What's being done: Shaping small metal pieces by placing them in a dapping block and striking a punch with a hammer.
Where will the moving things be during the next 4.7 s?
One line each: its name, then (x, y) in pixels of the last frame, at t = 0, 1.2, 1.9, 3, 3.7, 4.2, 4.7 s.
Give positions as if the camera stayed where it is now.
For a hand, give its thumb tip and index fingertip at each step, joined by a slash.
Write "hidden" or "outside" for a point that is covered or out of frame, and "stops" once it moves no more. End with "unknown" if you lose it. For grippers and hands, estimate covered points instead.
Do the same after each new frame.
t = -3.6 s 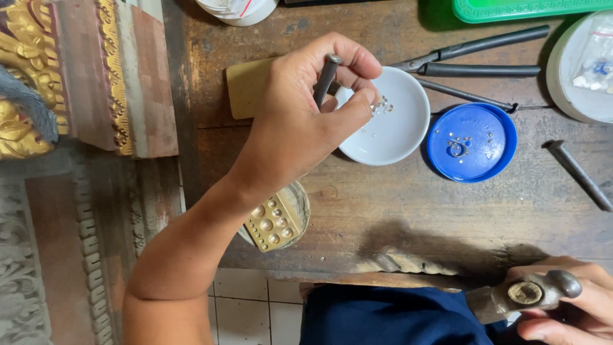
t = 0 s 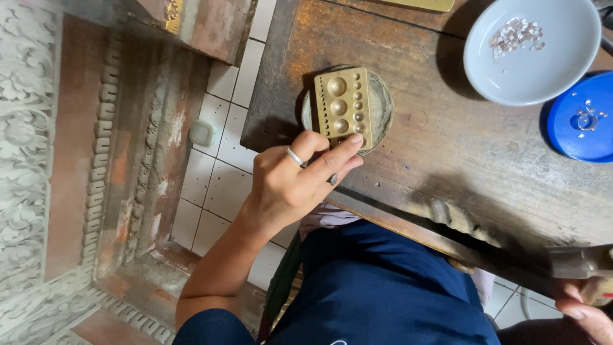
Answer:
ball-peen hammer: (589, 268) (565, 277) (558, 278) (554, 268) (550, 258) (561, 264) (554, 269)
steel dapping punch: (331, 178) outside outside outside (422, 161) hidden hidden
left hand: (358, 157)/(356, 138) (530, 14)/(500, 8) outside outside/(538, 32) (462, 168)/(466, 168) (422, 218)/(416, 217) (428, 224)/(421, 218)
right hand: (565, 301)/(580, 308) (549, 314)/(610, 269) (548, 313)/(563, 279) (535, 311)/(596, 268) (545, 304)/(600, 254) (543, 313)/(601, 263) (548, 311)/(558, 267)

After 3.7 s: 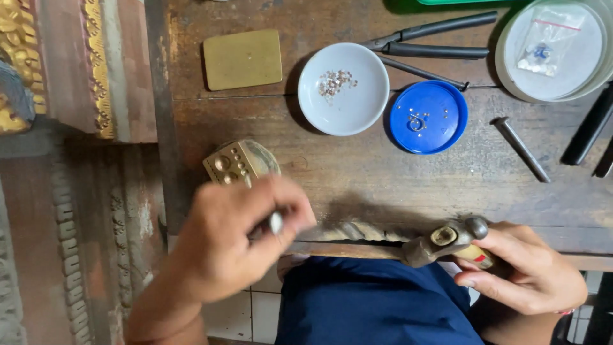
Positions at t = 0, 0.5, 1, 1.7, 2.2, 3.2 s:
ball-peen hammer: (448, 241) (464, 241) (464, 247) (486, 211) (376, 230) hidden
steel dapping punch: (269, 225) hidden hidden (212, 207) (213, 203) (234, 231)
left hand: (307, 216)/(302, 218) (339, 247)/(333, 248) (348, 248)/(340, 247) (275, 232)/(193, 159) (270, 234)/(205, 164) (244, 237)/(231, 226)
right hand: (466, 282)/(471, 228) (475, 288)/(481, 233) (474, 286)/(465, 244) (491, 268)/(505, 202) (422, 261)/(393, 223) unknown

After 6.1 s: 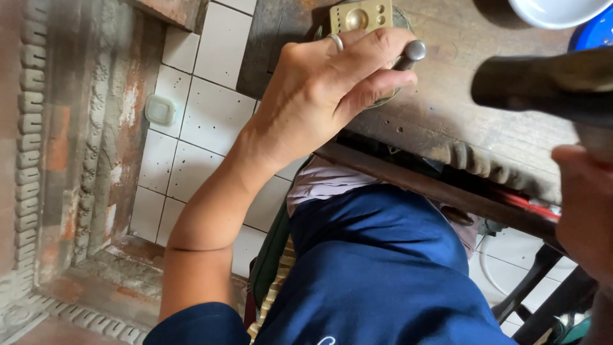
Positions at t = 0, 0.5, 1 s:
ball-peen hammer: (556, 86) (455, 98) (515, 114)
steel dapping punch: (410, 55) (408, 68) (407, 80)
left hand: (410, 79)/(411, 49) (406, 91)/(414, 72) (404, 91)/(407, 69)
right hand: (588, 187)/(593, 175) (509, 144)/(499, 117) (549, 178)/(528, 153)

